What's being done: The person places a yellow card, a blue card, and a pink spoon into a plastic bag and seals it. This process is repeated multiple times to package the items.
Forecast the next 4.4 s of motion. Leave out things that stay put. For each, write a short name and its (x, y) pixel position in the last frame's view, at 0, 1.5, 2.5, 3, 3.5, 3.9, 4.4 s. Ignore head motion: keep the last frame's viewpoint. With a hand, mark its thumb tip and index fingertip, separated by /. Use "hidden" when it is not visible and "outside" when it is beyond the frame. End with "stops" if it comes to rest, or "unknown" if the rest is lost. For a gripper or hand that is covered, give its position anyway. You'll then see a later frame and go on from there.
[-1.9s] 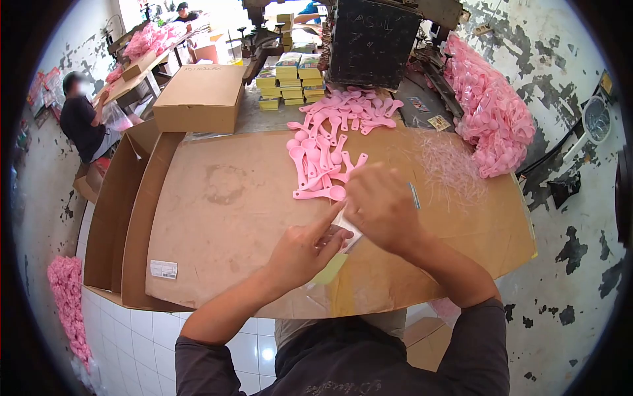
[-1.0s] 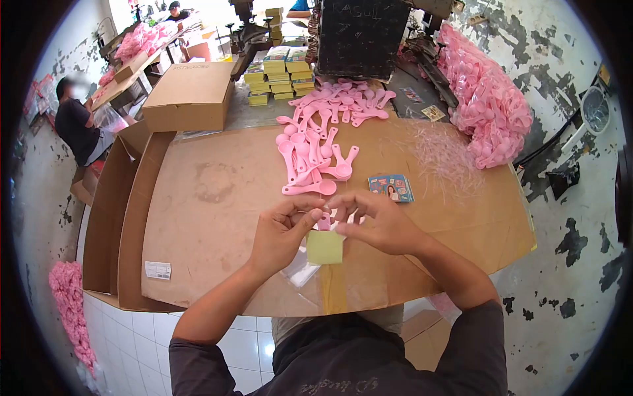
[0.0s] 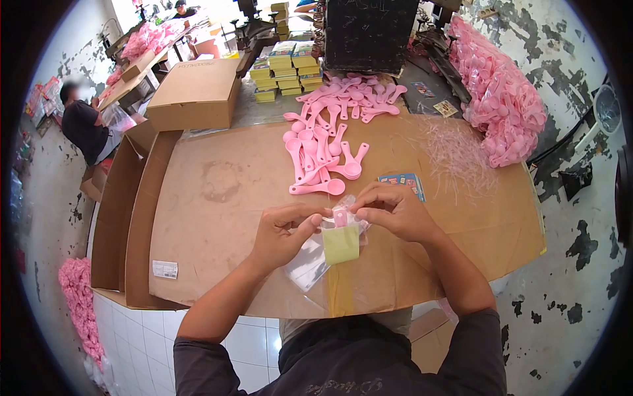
clear plastic bag: hidden (328, 244) (307, 237) (315, 245) (316, 236) (309, 228) (320, 240)
blue picture card with yellow back: (404, 184) (398, 190) (351, 210) (351, 216) (314, 234) (304, 232) (319, 239)
pink plastic spoon: (319, 187) (319, 187) (319, 187) (319, 187) (319, 187) (310, 181) (336, 191)
left hand: (321, 222)/(327, 212) (323, 227)/(316, 209) (306, 207)/(314, 206) (327, 224)/(329, 223) (323, 222)/(324, 221) (312, 210)/(317, 203) (323, 220)/(328, 214)
right hand: (361, 215)/(353, 210) (407, 189)/(407, 175) (363, 205)/(361, 193) (365, 204)/(359, 192) (346, 213)/(337, 213) (321, 189)/(310, 179) (335, 194)/(342, 144)

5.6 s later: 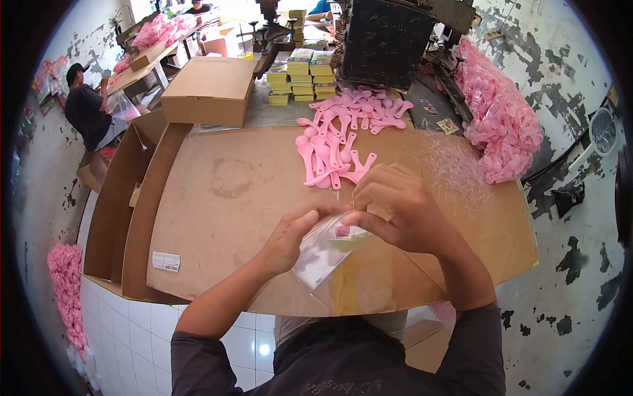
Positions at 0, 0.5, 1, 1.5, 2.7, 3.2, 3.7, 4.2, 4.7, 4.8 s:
clear plastic bag: (338, 234) (347, 245) (342, 257) (342, 241) (353, 235) (352, 237) (354, 241) (353, 239) (296, 175) (184, 122)
blue picture card with yellow back: (346, 241) (348, 249) (344, 259) (343, 244) (353, 236) (352, 236) (355, 239) (353, 236) (292, 170) (176, 126)
pink plastic spoon: (343, 232) (341, 271) (331, 279) hidden (350, 258) (346, 263) (348, 267) (348, 265) (315, 204) (209, 114)
left hand: (326, 224)/(343, 206) (342, 225)/(350, 203) (342, 233)/(346, 208) (333, 219)/(339, 198) (340, 219)/(342, 210) (338, 216)/(341, 209) (333, 217)/(342, 212) (334, 218)/(342, 210) (273, 181)/(276, 165) (172, 161)/(185, 138)
right hand: (349, 219)/(364, 208) (360, 189)/(370, 186) (348, 211)/(344, 199) (482, 171)/(480, 155) (365, 215)/(358, 207) (367, 212)/(360, 207) (375, 216)/(366, 211) (370, 220)/(363, 206) (393, 192)/(388, 180) (408, 184)/(406, 170)

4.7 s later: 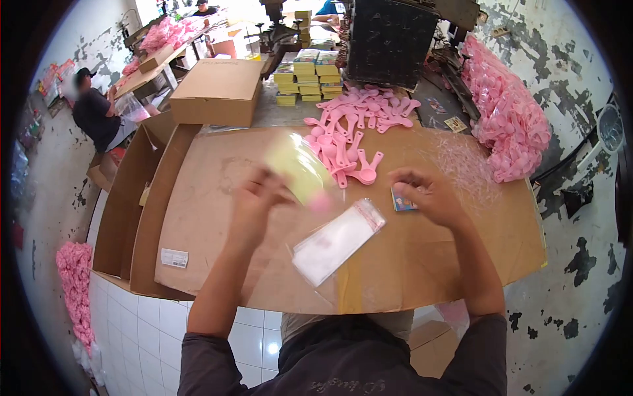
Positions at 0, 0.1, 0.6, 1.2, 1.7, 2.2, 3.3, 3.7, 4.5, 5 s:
clear plastic bag: (301, 173) (190, 123) hidden hidden hidden hidden hidden hidden hidden hidden
blue picture card with yellow back: (297, 168) (184, 126) hidden hidden hidden hidden hidden hidden hidden hidden
pink plastic spoon: (319, 202) (215, 115) hidden hidden hidden hidden hidden hidden hidden hidden
clear plastic bag: (336, 243) (336, 243) (336, 243) (330, 236) (334, 237) (345, 236) (343, 241) (343, 247) (349, 235) (344, 248)
blue picture card with yellow back: (402, 200) (402, 200) (409, 193) (391, 197) (388, 192) (361, 212) (339, 238) (341, 244) (349, 236) (331, 253)
pink plastic spoon: (334, 173) (334, 173) (334, 173) (334, 173) (334, 173) (334, 173) (380, 200) (337, 246) (351, 241) (361, 236)
left hand: (278, 179)/(281, 164) (180, 160)/(192, 138) (338, 225)/(331, 210) (339, 214)/(340, 204) (347, 222)/(344, 205) (349, 224)/(349, 207) (346, 222)/(353, 213) (345, 229)/(356, 221) (348, 227)/(357, 209) (344, 220)/(350, 201)
right hand: (398, 190)/(393, 178) (414, 182)/(411, 168) (418, 194)/(418, 182) (395, 200)/(394, 191) (397, 200)/(395, 187) (377, 212)/(375, 201) (392, 196)/(398, 174) (366, 219)/(348, 200) (364, 214)/(360, 206) (364, 206)/(360, 196)

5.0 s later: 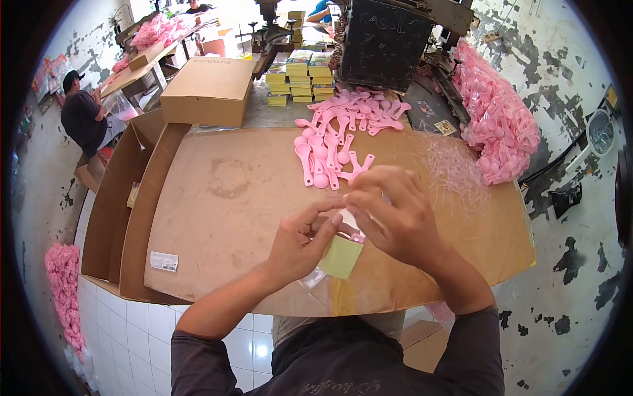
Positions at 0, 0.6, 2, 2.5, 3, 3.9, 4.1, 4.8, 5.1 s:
clear plastic bag: (341, 250) (342, 241) (349, 236) (349, 238) (348, 238) (148, 130) hidden hidden hidden
blue picture card with yellow back: (340, 256) (342, 247) (349, 237) (349, 239) (348, 239) (148, 130) hidden hidden hidden
blue picture card with yellow back: (404, 198) (404, 198) (404, 198) (404, 198) (404, 198) (404, 198) (401, 200) (367, 229) (362, 235)
left hand: (340, 222)/(345, 203) (335, 218)/(341, 205) (336, 219)/(339, 211) (332, 221)/(339, 215) (333, 221)/(336, 215) (194, 154)/(199, 139) (318, 212)/(314, 198) (329, 220)/(327, 211) (323, 209)/(322, 201)
right hand: (361, 209)/(358, 198) (446, 174)/(443, 180) (367, 214)/(361, 208) (370, 218)/(365, 214) (366, 218)/(360, 206) (410, 187)/(408, 173) (407, 200)/(406, 186) (373, 227)/(370, 219) (368, 232)/(366, 222)

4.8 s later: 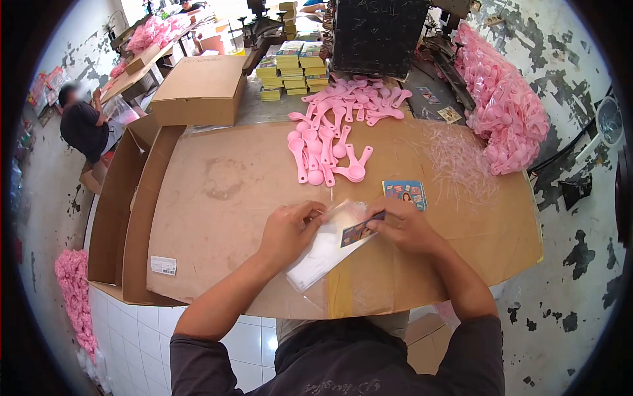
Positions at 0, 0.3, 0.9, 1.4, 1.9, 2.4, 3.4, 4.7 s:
blue picture card with yellow back: (362, 230) (357, 236) (367, 219) (324, 242) (322, 235) (326, 237) (330, 248) (331, 258)
pink plastic spoon: (354, 164) (354, 164) (354, 164) (354, 164) (345, 155) (344, 157) (327, 247) hidden
left hand: (323, 220)/(320, 210) (314, 209)/(314, 201) (333, 225)/(329, 202) (330, 225)/(328, 199) (325, 219)/(327, 196) (328, 220)/(328, 200) (329, 224)/(337, 211) (325, 225)/(336, 209)
right hand: (370, 228)/(366, 218) (364, 232)/(362, 221) (377, 210)/(373, 194) (348, 225)/(347, 217) (347, 164)/(348, 147) (344, 169)/(349, 153) (360, 197)/(345, 182) (353, 203)/(349, 186)

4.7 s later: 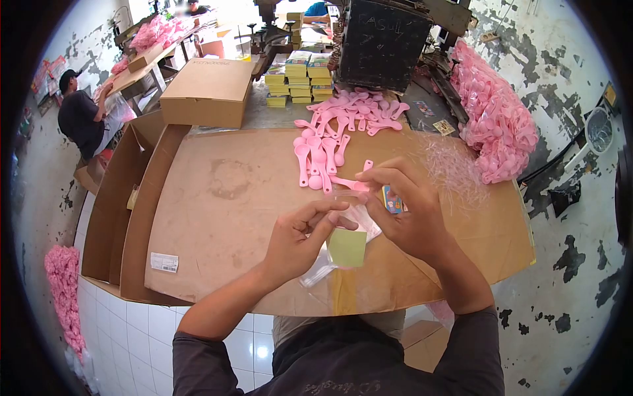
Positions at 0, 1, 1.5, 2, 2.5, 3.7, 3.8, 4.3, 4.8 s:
clear plastic bag: (346, 243) (341, 245) (345, 240) (350, 233) (353, 236) (329, 212) (250, 151) hidden hidden
blue picture card with yellow back: (346, 247) (341, 249) (345, 242) (350, 235) (353, 237) (329, 206) (246, 149) hidden hidden
pink plastic spoon: hidden hidden hidden (348, 260) (354, 259) (337, 243) (280, 166) hidden hidden
blue picture card with yellow back: (394, 200) (394, 200) (394, 200) (394, 200) (394, 200) (394, 200) (394, 200) (409, 194) (381, 209)
left hand: (337, 220)/(347, 206) (336, 220)/(337, 196) (334, 213)/(338, 198) (334, 218)/(341, 208) (332, 217)/(342, 214) (312, 209)/(314, 195) (235, 165)/(239, 150) (334, 221)/(332, 208) (333, 219)/(329, 212)
right hand: (367, 198)/(364, 182) (473, 170)/(472, 160) (358, 229)/(349, 210) (367, 215)/(360, 210) (372, 218)/(363, 214) (379, 200)/(369, 189) (397, 187)/(392, 174) (410, 192)/(412, 185) (378, 214)/(374, 209)

